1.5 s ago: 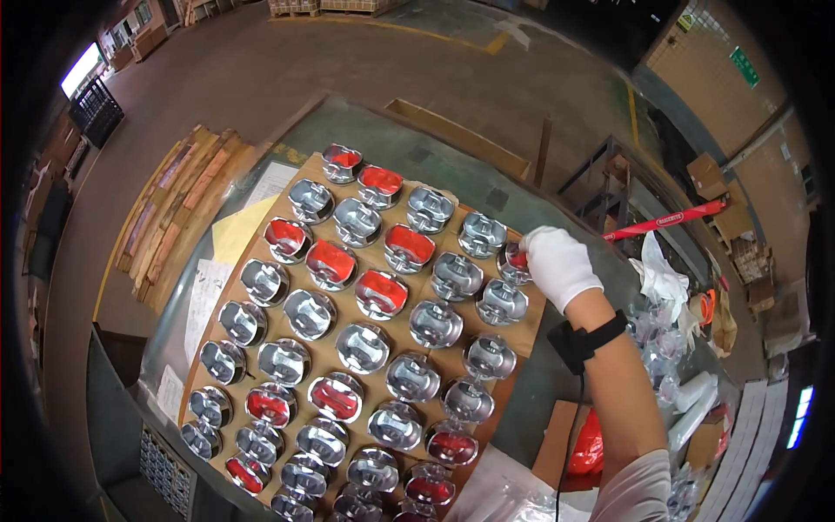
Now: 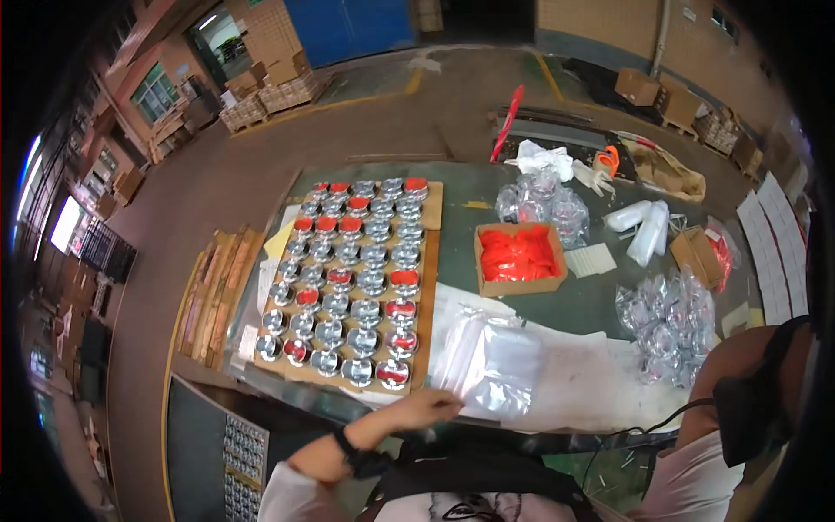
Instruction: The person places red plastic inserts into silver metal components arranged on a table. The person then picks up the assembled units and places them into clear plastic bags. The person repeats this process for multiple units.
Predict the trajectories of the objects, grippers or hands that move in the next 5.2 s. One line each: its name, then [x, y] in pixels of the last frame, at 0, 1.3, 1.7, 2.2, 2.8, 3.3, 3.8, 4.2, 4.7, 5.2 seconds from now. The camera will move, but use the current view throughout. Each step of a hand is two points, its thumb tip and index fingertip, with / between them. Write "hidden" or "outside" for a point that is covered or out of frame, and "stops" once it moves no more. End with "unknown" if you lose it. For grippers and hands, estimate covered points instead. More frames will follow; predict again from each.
silver piston with red insert: [393, 375] [388, 373] [400, 379] [416, 393] [399, 379] [394, 371] [571, 255] [539, 190] hidden hidden
clear plastic bag: [459, 378] [284, 424] [356, 363] [403, 385] [401, 379] [392, 377] [566, 254] [536, 191] hidden hidden
clear plastic bag: hidden hidden hidden hidden hidden hidden [491, 369] [493, 365] [488, 343] [333, 338]
left hand: [457, 411]/[460, 407] [274, 422]/[281, 415] [366, 389]/[367, 382] [422, 389]/[422, 375] [405, 401]/[399, 394] [388, 396]/[387, 383] [482, 390]/[479, 384] [524, 376]/[510, 372] [470, 353]/[471, 347] [346, 371]/[345, 361]
right hand: [661, 261]/[650, 227] [393, 384]/[394, 382] [417, 375]/[420, 373] [421, 410]/[427, 395] [405, 383]/[407, 368] [402, 388]/[406, 385] [568, 255]/[578, 249] [542, 187]/[548, 186] [503, 352]/[499, 355] [413, 350]/[421, 350]

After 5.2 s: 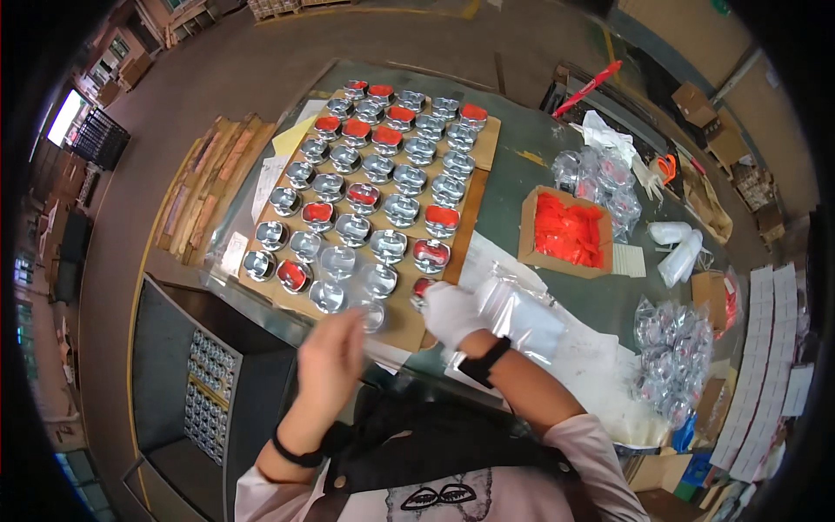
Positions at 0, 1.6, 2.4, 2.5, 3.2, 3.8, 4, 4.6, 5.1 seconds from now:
silver piston with red insert: [425, 292] [416, 325] [531, 143] [532, 149] stops
silver piston with red insert: [431, 256] [431, 256] [431, 256] [431, 256] [431, 256] [424, 254] [488, 264] [424, 285] [421, 282]
clear plastic bag: [350, 284] [419, 323] [526, 138] [527, 146] [535, 150] stops
clear plastic bag: hidden hidden hidden hidden [514, 315] [382, 229] [461, 314] [422, 285] [423, 286]
left hand: [361, 328]/[360, 315] [413, 355]/[406, 343] [503, 311]/[497, 306] [520, 320]/[510, 316] [516, 320]/[508, 308] [401, 277]/[399, 264] [444, 306]/[443, 302] [408, 279]/[422, 287] [421, 317]/[411, 303]
right hand: [429, 302]/[437, 303] [421, 337]/[417, 329] [530, 149]/[531, 150] [535, 149]/[536, 153] [519, 335]/[516, 336] [435, 273]/[443, 275] [477, 276]/[476, 266] [429, 287]/[422, 284] [431, 295]/[430, 290]

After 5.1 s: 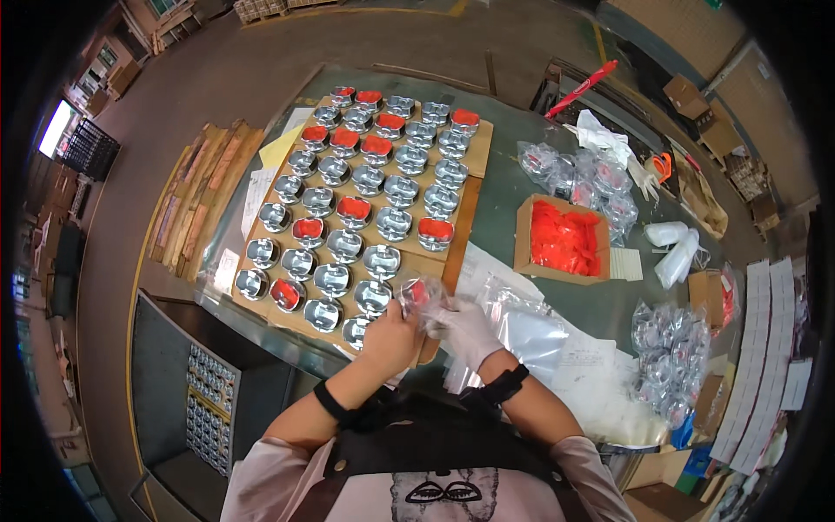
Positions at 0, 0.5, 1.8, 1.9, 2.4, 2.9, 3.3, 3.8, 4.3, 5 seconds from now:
silver piston with red insert: [287, 294] [287, 294] [287, 294] [287, 294] [291, 291] [451, 310] [450, 320] [429, 312] [434, 303] hidden
clear plastic bag: hidden hidden [545, 315] [513, 311] [168, 334] [448, 333] [460, 328] [429, 313] [431, 308] hidden
left hand: [421, 332]/[411, 318] [423, 334]/[407, 318] [540, 343]/[528, 318] [510, 354]/[502, 323] [157, 373]/[159, 370] [442, 318]/[449, 310] [466, 351]/[467, 337] [426, 336]/[423, 322] [427, 325]/[425, 305] [519, 366]/[513, 358]
right hand: [431, 310]/[430, 304] [414, 302]/[418, 299] [552, 333]/[548, 338] [499, 326]/[499, 332] [290, 303]/[297, 299] [436, 332]/[444, 314] [432, 316]/[435, 309] [438, 314]/[437, 300] [443, 313]/[445, 313] [612, 285]/[606, 293]

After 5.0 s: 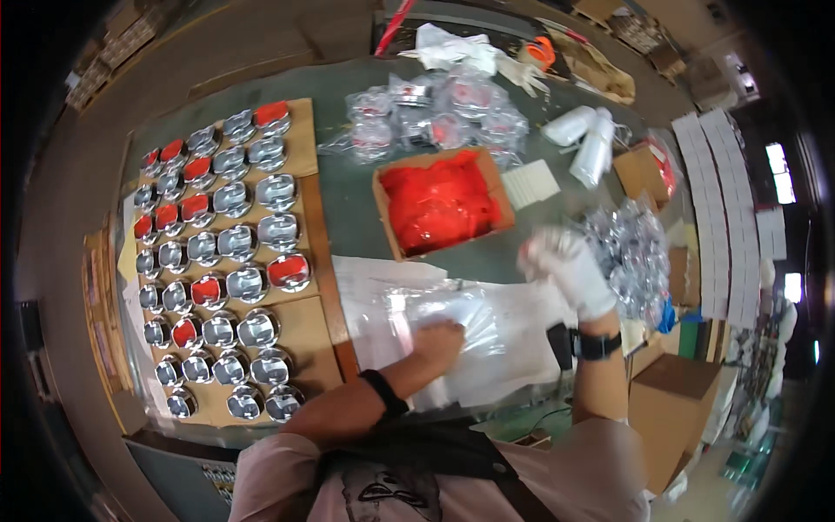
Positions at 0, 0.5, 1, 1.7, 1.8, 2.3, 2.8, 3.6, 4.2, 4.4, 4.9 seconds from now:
silver piston with red insert: [288, 271] [288, 271] [329, 266] [295, 359] [308, 357] [309, 344] [395, 112] hidden hidden hidden hidden
silver piston with red insert: [187, 331] [187, 331] [187, 331] [187, 331] [187, 331] [187, 331] [187, 331] [187, 331] [187, 331] [187, 331] [195, 298]
clear plastic bag: [444, 317] [392, 340] [290, 304] [300, 361] [313, 352] [312, 340] [390, 113] hidden hidden hidden hidden
clear plastic bag: hidden hidden hidden hidden hidden hidden hidden [461, 347] [395, 345] [206, 394] [135, 404]
left hand: [460, 344]/[450, 338] [396, 379]/[390, 341] [329, 345]/[319, 335] [271, 338]/[284, 325] [277, 340]/[284, 322] [330, 374]/[309, 348] [340, 341]/[342, 319] [458, 346]/[447, 336] [409, 378]/[419, 365] [197, 424]/[205, 410] [172, 436]/[157, 423]
right hand: [529, 244]/[525, 255] [391, 354]/[394, 363] [333, 273]/[335, 269] [317, 375]/[319, 337] [324, 364]/[325, 329] [326, 342]/[323, 337] [392, 129]/[396, 114] [471, 339]/[473, 336] [413, 365]/[409, 360] [241, 389]/[238, 388] [199, 314]/[204, 303]

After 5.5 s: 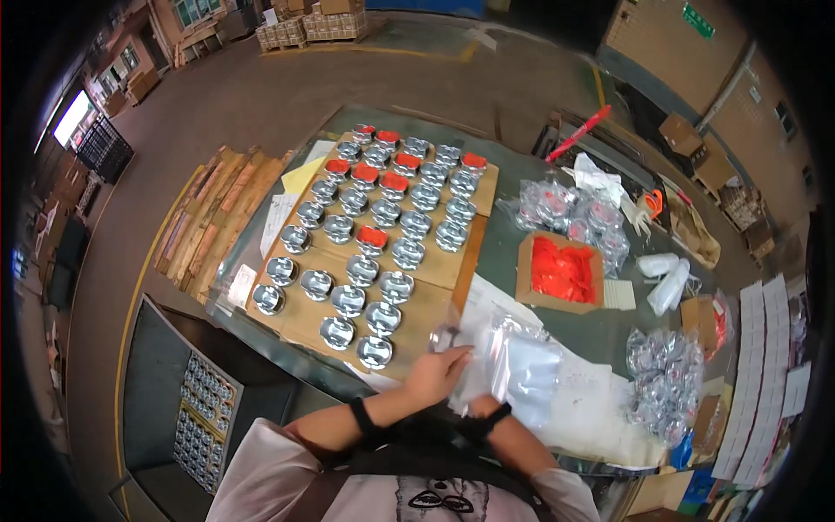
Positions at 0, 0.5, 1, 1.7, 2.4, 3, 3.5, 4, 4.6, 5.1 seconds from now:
silver piston with red insert: [447, 341] [441, 330] [429, 325] [581, 223] hidden hidden hidden hidden hidden hidden
silver piston with red insert: [372, 240] [372, 240] [372, 240] [372, 240] [372, 240] [372, 240] [372, 240] [430, 227] [522, 368] [537, 379]
clear plastic bag: [463, 346] [439, 331] [429, 331] [580, 225] hidden hidden hidden hidden hidden hidden
clear plastic bag: hidden hidden hidden hidden hidden [486, 362] [308, 275] [366, 248] [526, 381] [535, 379]
stack of clear plastic bags: [515, 372] [515, 372] [515, 372] [509, 375] [487, 371] [459, 342] stops
left hand: [466, 359]/[468, 349] [436, 352]/[430, 335] [431, 362]/[420, 332] [508, 353]/[495, 314] [475, 339]/[474, 324] [484, 358]/[481, 353] [287, 283]/[291, 280] [359, 278]/[366, 264] [532, 416]/[543, 407] [519, 392]/[517, 382]
right hand: [436, 357]/[443, 342] [447, 328]/[446, 322] [439, 333]/[439, 331] [581, 213]/[589, 211] [502, 372]/[501, 372] [499, 362]/[503, 361] [377, 246]/[382, 253] [435, 245]/[433, 240] [513, 373]/[516, 367] [538, 398]/[551, 380]

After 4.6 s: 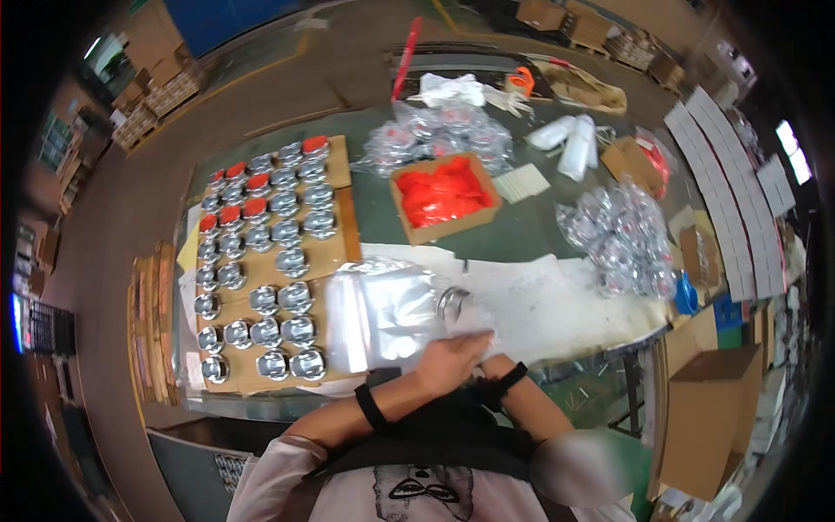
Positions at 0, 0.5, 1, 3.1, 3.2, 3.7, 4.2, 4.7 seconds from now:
silver piston with red insert: [256, 210] [256, 210] [256, 210] [249, 193] [252, 183] [432, 329] [488, 308] [476, 309]
clear plastic bag: hidden hidden hidden [224, 284] [251, 270] [435, 323] [495, 308] [475, 313]
left hand: [479, 350]/[486, 335] [463, 331]/[458, 322] [448, 291]/[445, 272] [237, 316]/[225, 300] [260, 311]/[249, 293] [433, 309]/[432, 302] [466, 295]/[472, 293] [472, 332]/[468, 319]
right hand: [451, 316]/[452, 308] [483, 327]/[488, 303] [479, 311]/[482, 307] [265, 200]/[272, 198] [267, 196]/[271, 195] [437, 349]/[445, 328] [494, 322]/[496, 306] [488, 317]/[489, 309]

